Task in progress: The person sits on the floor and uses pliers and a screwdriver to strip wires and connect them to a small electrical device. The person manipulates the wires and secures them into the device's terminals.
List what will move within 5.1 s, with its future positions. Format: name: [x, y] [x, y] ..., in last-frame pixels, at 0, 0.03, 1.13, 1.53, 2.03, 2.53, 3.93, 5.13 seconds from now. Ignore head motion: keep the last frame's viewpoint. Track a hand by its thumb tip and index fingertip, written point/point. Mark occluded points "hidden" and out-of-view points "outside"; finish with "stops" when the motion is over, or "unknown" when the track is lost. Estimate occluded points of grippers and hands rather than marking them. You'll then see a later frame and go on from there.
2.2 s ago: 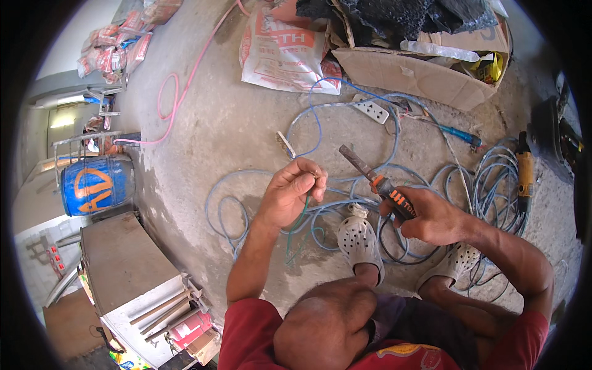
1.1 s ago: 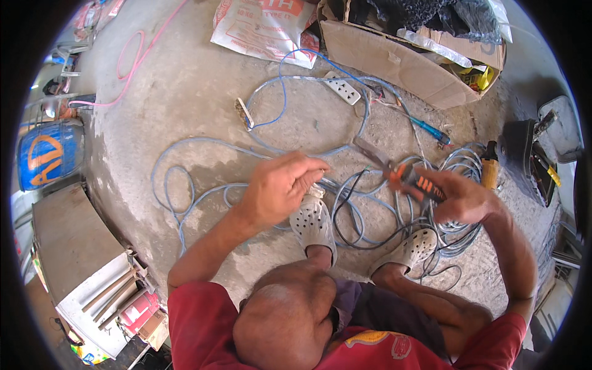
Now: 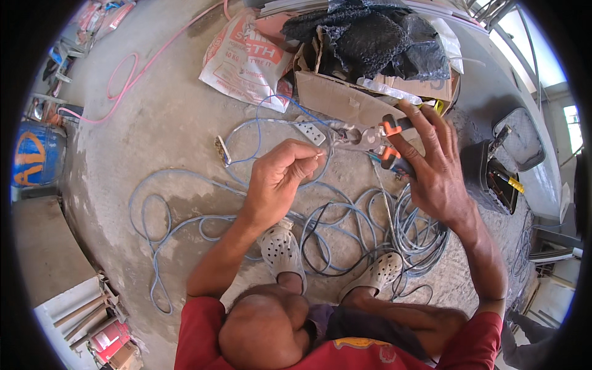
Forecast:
orange and black pliers: [381, 142] [379, 142] [359, 183] [364, 185] [361, 184] [353, 182] [356, 230] [374, 225]
short green wire: hidden hidden hidden hidden [274, 223] [298, 225] [263, 165] [266, 172]
left hand: [315, 160]/[320, 155] [313, 159]/[317, 154] [306, 161]/[308, 149] [307, 167]/[317, 148] [310, 173]/[309, 169] [297, 183]/[292, 190] [313, 201]/[318, 195] [318, 210]/[322, 205]
right hand: [419, 167]/[393, 136] [416, 176]/[388, 142] [399, 227]/[359, 196] [400, 228]/[366, 205] [396, 213]/[375, 201] [377, 188]/[380, 181] [396, 262]/[355, 251] [405, 260]/[369, 238]

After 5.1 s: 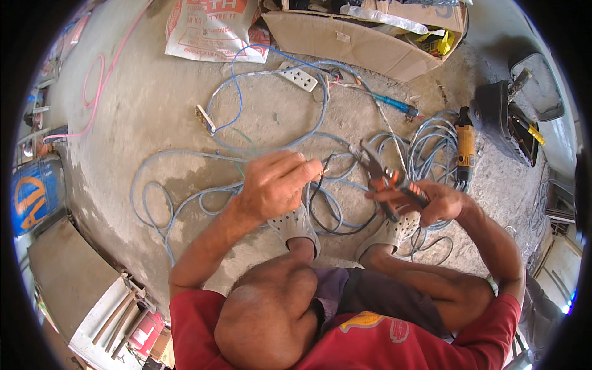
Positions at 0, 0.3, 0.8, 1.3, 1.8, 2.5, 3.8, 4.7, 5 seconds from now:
orange and black pliers: [387, 182] [361, 208] [361, 211] [367, 183] [385, 186] [361, 220] [372, 179] [335, 142] [328, 131]
short green wire: [242, 139] [232, 140] [233, 140] [247, 154] [236, 146] [233, 141] [265, 161] [233, 144] [230, 146]
left hand: [314, 172]/[317, 167] [304, 179]/[309, 176] [304, 183]/[311, 178] [312, 181]/[312, 176] [310, 181]/[315, 175] [305, 194]/[309, 189] [319, 154]/[326, 165] [309, 130]/[310, 130] [296, 125]/[295, 132]
right hand: [425, 225]/[382, 198] [416, 246]/[363, 228] [404, 249]/[370, 242] [400, 201]/[388, 187] [418, 224]/[383, 199] [415, 251]/[368, 242] [402, 224]/[373, 201] [356, 186]/[336, 145] [338, 153]/[333, 135]

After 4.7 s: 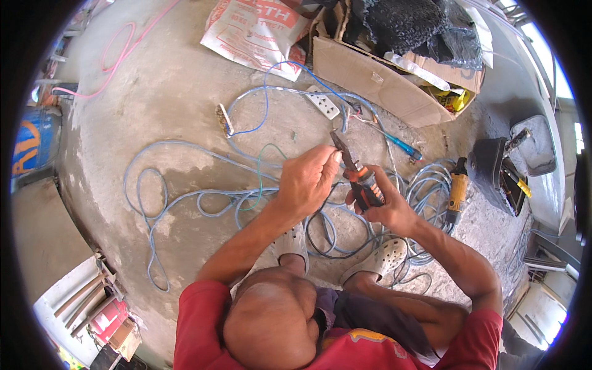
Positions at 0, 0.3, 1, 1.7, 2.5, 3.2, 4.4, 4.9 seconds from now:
orange and black pliers: [354, 171] [346, 159] [330, 159] [335, 163] [324, 159] [324, 159] [375, 192] [365, 192]
short green wire: [265, 151] [258, 152] [260, 166] [256, 164] [244, 162] [245, 164] [266, 151] [265, 151]
left hand: [339, 155]/[337, 156] [326, 148]/[320, 154] [312, 139]/[316, 155] [315, 148]/[314, 159] [309, 139]/[304, 145] [306, 142]/[305, 151] [319, 162]/[320, 157] [324, 170]/[323, 163]
right hand: [366, 213]/[353, 174] [350, 181]/[349, 164] [330, 189]/[322, 164] [337, 179]/[335, 161] [341, 194]/[322, 167] [331, 191]/[326, 172] [394, 229]/[371, 200] [387, 233]/[362, 203]

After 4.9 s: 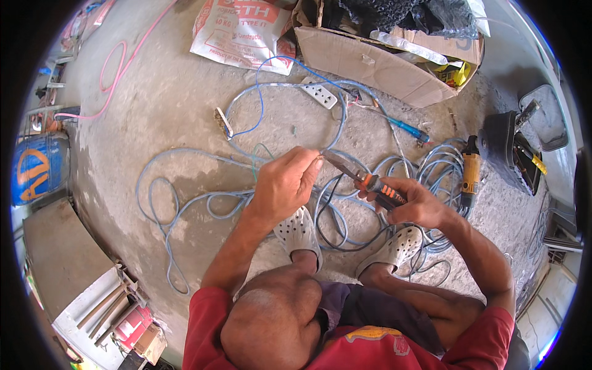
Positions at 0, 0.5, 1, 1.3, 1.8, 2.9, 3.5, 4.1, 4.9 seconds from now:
orange and black pliers: [366, 181] [364, 188] [368, 185] [371, 202] [369, 193] [373, 210] [372, 224] [368, 217] [382, 176]
short green wire: [256, 151] [254, 147] [263, 154] [268, 147] [271, 154] [286, 147] [273, 129] [272, 136] [314, 182]
left hand: [319, 163]/[317, 156] [320, 166]/[317, 158] [322, 178]/[315, 182] [326, 183]/[323, 178] [322, 178]/[317, 190] [329, 194]/[329, 185] [324, 199]/[328, 192] [323, 195]/[323, 195] [279, 123]/[290, 118]
right hand: [393, 223]/[364, 194] [394, 225]/[365, 201] [402, 211]/[382, 195] [405, 232]/[372, 214] [398, 217]/[386, 206] [415, 242]/[377, 229] [421, 247]/[386, 251] [400, 243]/[392, 234] [400, 191]/[395, 181]

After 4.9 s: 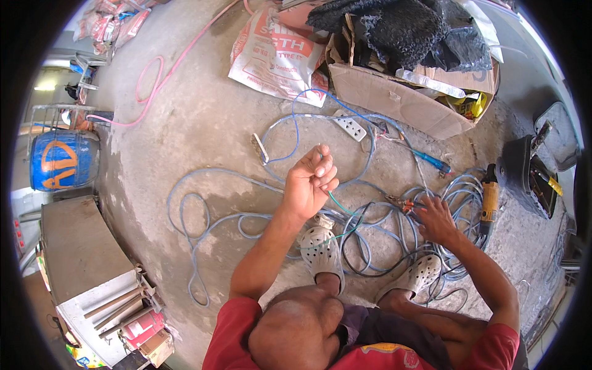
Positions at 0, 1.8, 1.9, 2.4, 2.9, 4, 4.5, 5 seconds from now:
short green wire: [344, 209] [351, 174] [350, 176] [348, 170] [352, 170] [347, 212] [348, 210] [326, 185]
white socket block with blue wire: [260, 149] [259, 147] [258, 145] [295, 131] [321, 124] [332, 124] [329, 123] [325, 141]
left hand: [316, 154]/[325, 151] [261, 147]/[254, 149] [275, 151]/[267, 149] [316, 156]/[300, 121] [341, 159]/[310, 104] [362, 153]/[317, 101] [351, 143]/[322, 103] [321, 157]/[317, 130]
right hand: [422, 220]/[418, 210] [353, 180]/[346, 182] [356, 181]/[348, 185] [351, 178]/[346, 176] [354, 174]/[350, 172] [363, 177]/[358, 184] [357, 178]/[350, 180] [334, 192]/[331, 187]

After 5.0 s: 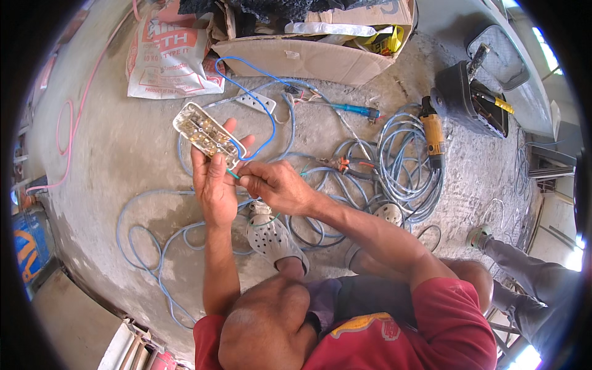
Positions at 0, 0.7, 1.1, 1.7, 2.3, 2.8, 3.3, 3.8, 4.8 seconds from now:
short green wire: [237, 177] [240, 174] [265, 167] [255, 179] [275, 182] [265, 179] [264, 171] [266, 166] [273, 167]
white socket block with blue wire: [209, 135] [197, 106] [229, 91] [224, 103] [271, 107] [233, 100] [238, 96] stops
blue-handled screwdriver: [347, 110] [358, 107] [366, 138] [357, 146] [349, 155] [358, 153] [358, 150] [355, 151] [357, 135]
left hand: [215, 152]/[206, 123] [210, 134]/[198, 93] [245, 123]/[224, 82] [238, 140]/[221, 92] [272, 144]/[243, 90] [244, 135]/[225, 90] [251, 132]/[225, 90] [254, 128]/[226, 91] [254, 126]/[226, 93]
right hand: [246, 182]/[243, 176] [378, 118]/[373, 103] [400, 166]/[399, 134] [391, 184]/[388, 150] [397, 185]/[379, 165] [394, 188]/[386, 158] [396, 188]/[384, 155] [393, 192]/[392, 170] [382, 191]/[419, 116]

